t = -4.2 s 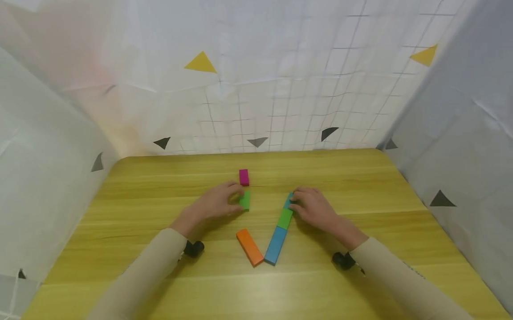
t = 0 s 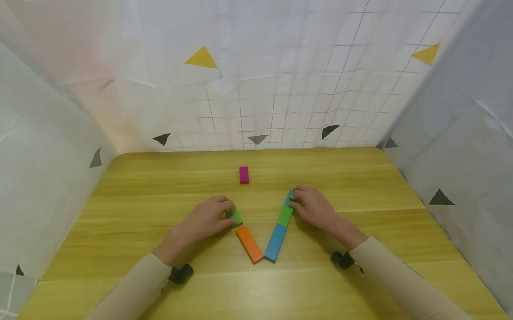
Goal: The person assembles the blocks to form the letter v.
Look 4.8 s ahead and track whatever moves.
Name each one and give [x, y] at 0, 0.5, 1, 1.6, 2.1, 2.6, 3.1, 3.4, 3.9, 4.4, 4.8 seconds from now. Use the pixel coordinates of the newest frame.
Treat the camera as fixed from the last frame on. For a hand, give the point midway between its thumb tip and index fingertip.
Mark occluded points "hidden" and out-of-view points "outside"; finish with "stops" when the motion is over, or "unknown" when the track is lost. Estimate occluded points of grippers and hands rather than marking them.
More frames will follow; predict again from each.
left hand: [240, 220] [240, 222] [242, 223] [243, 222] [243, 223] [242, 221] [240, 213] [238, 208] [237, 196] [241, 185] [247, 180]

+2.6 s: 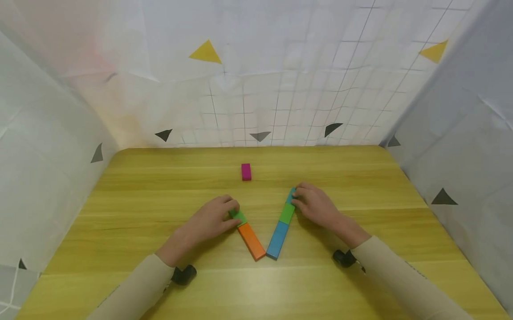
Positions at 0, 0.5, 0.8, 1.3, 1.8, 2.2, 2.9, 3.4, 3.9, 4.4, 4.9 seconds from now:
left hand: [244, 219] [243, 211] [240, 205] [239, 194] [244, 182] [250, 178] [254, 177] [254, 177] [253, 177] [251, 177] [246, 181]

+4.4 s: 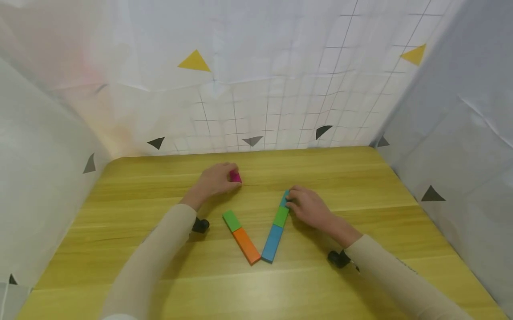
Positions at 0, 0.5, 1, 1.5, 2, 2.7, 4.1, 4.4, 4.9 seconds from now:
magenta block: [235, 177] [230, 180] [226, 183] [223, 192] [221, 198] [221, 200] stops
left hand: [244, 181] [239, 185] [234, 188] [232, 197] [230, 203] stops

